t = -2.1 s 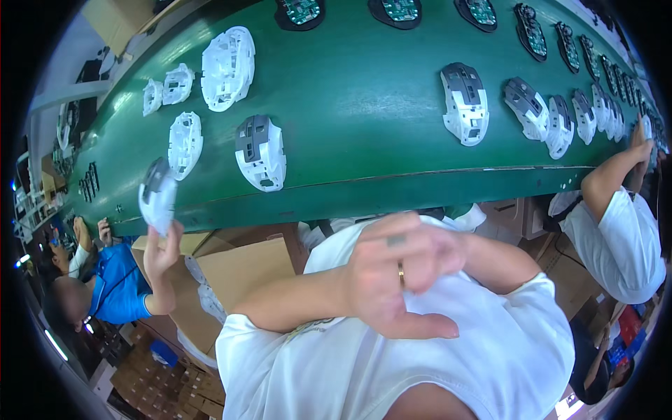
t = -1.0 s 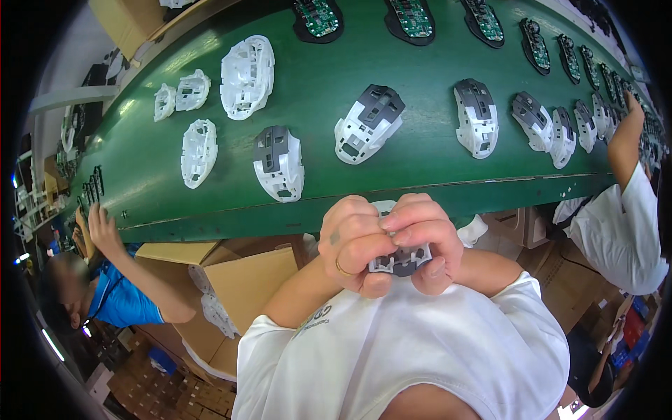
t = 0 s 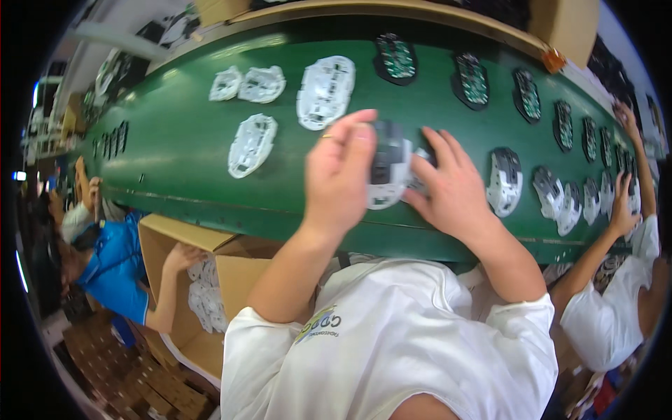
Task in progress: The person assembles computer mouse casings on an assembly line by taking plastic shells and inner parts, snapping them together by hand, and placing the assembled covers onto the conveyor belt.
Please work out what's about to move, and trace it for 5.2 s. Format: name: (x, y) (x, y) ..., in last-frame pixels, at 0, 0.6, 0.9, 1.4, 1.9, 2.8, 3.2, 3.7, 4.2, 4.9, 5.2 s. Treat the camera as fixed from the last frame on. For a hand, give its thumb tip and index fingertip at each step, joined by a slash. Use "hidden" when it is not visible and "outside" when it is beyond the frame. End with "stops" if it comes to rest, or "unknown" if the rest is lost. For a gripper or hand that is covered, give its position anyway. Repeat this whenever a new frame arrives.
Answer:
black and white mouse cover: (386, 164) (385, 150) (411, 165) (421, 171) stops
black and white mouse cover: (334, 180) (334, 176) (372, 172) (379, 175) stops
black and white mouse cover: (422, 171) (475, 167) stops
white plastic mouse shell: (326, 92) (326, 92) (326, 92) (327, 81) (245, 93) (239, 106) (322, 234) (371, 297) (348, 246) (368, 221) (349, 217)
black plastic button plate: hidden hidden hidden hidden hidden hidden (378, 308) (440, 272) (426, 237) (402, 187) (372, 217)
left hand: (362, 128)/(375, 114) (348, 189)/(333, 151) (384, 194)/(364, 149) (341, 108)/(333, 85) (266, 102)/(258, 93) (247, 124)/(228, 112) (306, 259)/(310, 233) (417, 262)/(406, 278) (330, 251)/(369, 208) (370, 243)/(362, 175) (349, 242)/(345, 172)
right hand: (409, 192)/(411, 158) (413, 194)/(396, 149) (415, 212)/(407, 164) outside outside outside (389, 314)/(391, 303) (462, 294)/(446, 236) (433, 265)/(437, 198) (381, 214)/(422, 166) (366, 257)/(380, 197)

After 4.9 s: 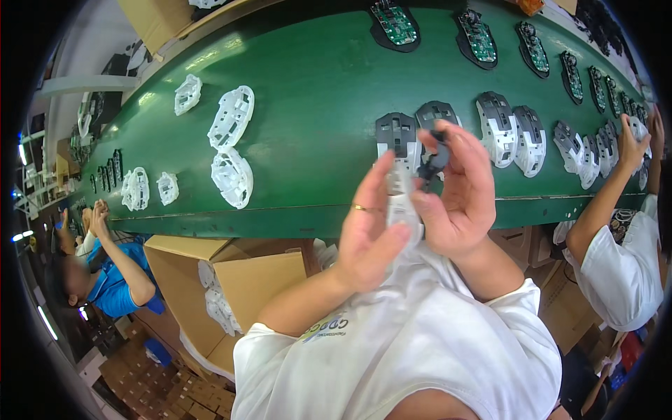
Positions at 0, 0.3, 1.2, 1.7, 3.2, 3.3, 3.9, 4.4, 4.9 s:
white plastic mouse shell: (401, 205) (380, 204) (366, 241) (370, 277) (358, 260) (358, 263) (344, 236) (314, 106) (314, 106)
black plastic button plate: (434, 161) (404, 199) (378, 226) (365, 267) (364, 269) (364, 271) (347, 236) (315, 79) (315, 79)
white plastic mouse shell: (232, 177) (232, 177) (232, 177) (232, 177) (232, 177) (232, 177) (232, 177) (236, 182) (211, 203)
left hand: (406, 229)/(382, 151) (382, 231)/(363, 151) (372, 265)/(381, 183) (334, 250)/(364, 267) (350, 282)/(357, 242) (351, 286)/(357, 244) (330, 231)/(339, 205) (263, 196)/(228, 171) (209, 201)/(210, 177)
right hand: (413, 194)/(454, 134) (403, 245)/(410, 175) (389, 237)/(397, 160) (380, 276)/(361, 250) (387, 283)/(373, 243) (386, 287)/(372, 247) (364, 222)/(353, 207) (318, 21)/(313, 11) outside

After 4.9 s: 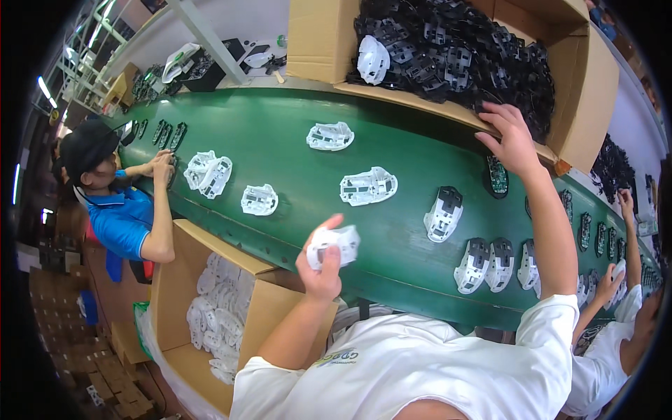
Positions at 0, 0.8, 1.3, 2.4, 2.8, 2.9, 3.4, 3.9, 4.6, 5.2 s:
white plastic mouse shell: (333, 247) (472, 211) (467, 217) (467, 219) (462, 216) (461, 215) (445, 218) (431, 236) (411, 258) (437, 241)
black plastic button plate: hidden (487, 203) (490, 208) (484, 224) (472, 219) (471, 217) (455, 213) (436, 212) (418, 240) (432, 248)
left hand: (337, 245)/(339, 225) (480, 230)/(482, 183) (462, 210)/(476, 184) (461, 238)/(462, 182) (456, 224)/(464, 184) (457, 223)/(463, 183) (457, 231)/(461, 188) (436, 196)/(451, 194) (432, 212)/(411, 231) (425, 243)/(438, 224)
right hand: (483, 131)/(486, 118) (484, 224)/(497, 194) (484, 224)/(496, 190) (474, 244)/(494, 198) (469, 240)/(483, 195) (470, 236)/(481, 194) (467, 233)/(466, 190) (452, 217)/(421, 228) (429, 234)/(397, 251) (419, 248)/(443, 226)

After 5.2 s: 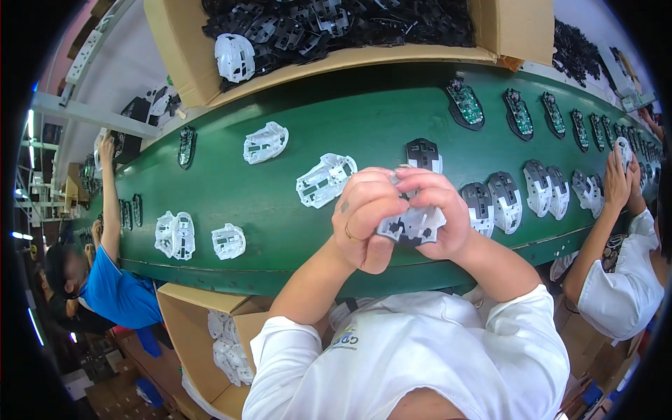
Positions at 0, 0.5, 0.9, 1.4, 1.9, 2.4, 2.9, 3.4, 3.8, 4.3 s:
white plastic mouse shell: (412, 223) (405, 226) (372, 188) (375, 205) (387, 202) stops
black plastic button plate: (410, 231) (407, 233) (376, 171) (375, 183) (389, 179) stops
cardboard box flap: (524, 31) (524, 31) (524, 31) (524, 31) (524, 31) (524, 31) outside outside outside outside
orange drink bottle: (510, 63) (510, 63) (510, 63) (510, 63) (510, 63) (510, 63) (510, 63) (510, 63) (465, 22) hidden
left hand: (394, 236)/(404, 202) (388, 232)/(392, 208) (358, 156)/(364, 167) (329, 144)/(323, 144) (321, 144)/(325, 140) (505, 84)/(533, 72) (555, 63)/(545, 47) (548, 75)/(531, 57) (506, 76)/(504, 49) (319, 156)/(332, 130)
right hand: (396, 232)/(414, 199) (404, 239)/(403, 215) (379, 209)/(398, 152) (370, 205)/(391, 168) (565, 252)/(566, 244) (556, 171)/(561, 156) (544, 173)/(549, 160) (545, 147)/(549, 133) (486, 32)/(490, 21) outside

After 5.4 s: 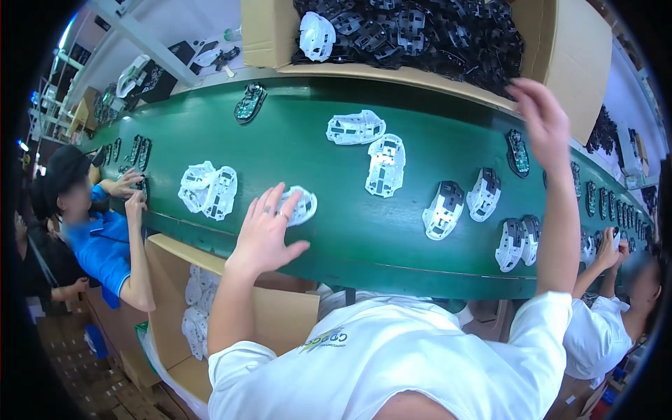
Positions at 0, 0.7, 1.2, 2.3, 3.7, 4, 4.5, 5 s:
white plastic mouse shell: (385, 165) (385, 165) (434, 172) (411, 152) (439, 176) (444, 182) (417, 231) (401, 248)
black plastic button plate: hidden hidden hidden (421, 342) (441, 165) (449, 172) (428, 212) (417, 233)
left hand: (300, 242)/(297, 193) (375, 185)/(395, 152) (419, 190)/(436, 168) (396, 133)/(423, 118) (445, 181)/(448, 153) (445, 194)/(452, 156) (428, 187)/(421, 212) (440, 211)/(408, 223)
right hand: (528, 98)/(523, 85) (472, 69)/(466, 57) (492, 307)/(478, 305) (435, 354)/(405, 337) (444, 196)/(451, 161) (455, 197)/(444, 163) (440, 210)/(408, 204) (425, 236)/(391, 215)

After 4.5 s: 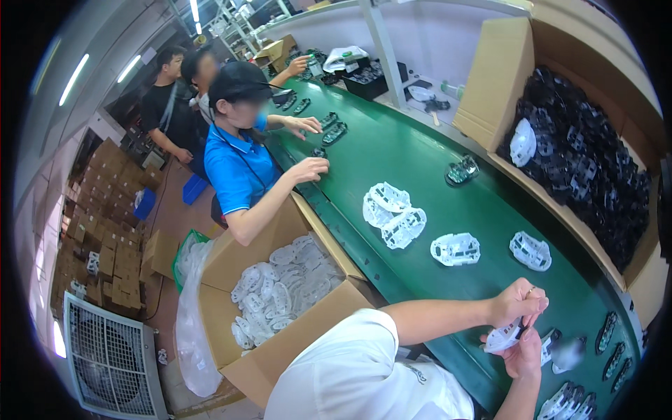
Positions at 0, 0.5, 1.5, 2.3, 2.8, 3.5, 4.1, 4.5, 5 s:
white plastic mouse shell: (504, 336) (486, 342) (536, 320) (531, 314) (508, 302) (531, 317) stops
black plastic button plate: (520, 327) (504, 337) (541, 315) (533, 315) (514, 304) (538, 302) stops
left hand: (538, 306)/(521, 321) (536, 327)/(510, 324) (538, 301)/(535, 305) (528, 315)/(531, 303) (514, 310)/(515, 297) (504, 260)/(509, 252) (623, 286)/(652, 278) (612, 249)/(627, 227) (611, 283)/(639, 262)
right hand: (531, 329)/(510, 313) (511, 341)/(495, 314) (549, 321)/(540, 303) (548, 319)/(548, 293) (532, 312)/(526, 293) (513, 321)/(529, 315) (476, 385)/(481, 376) (487, 380)/(482, 375) (482, 373)/(478, 369)

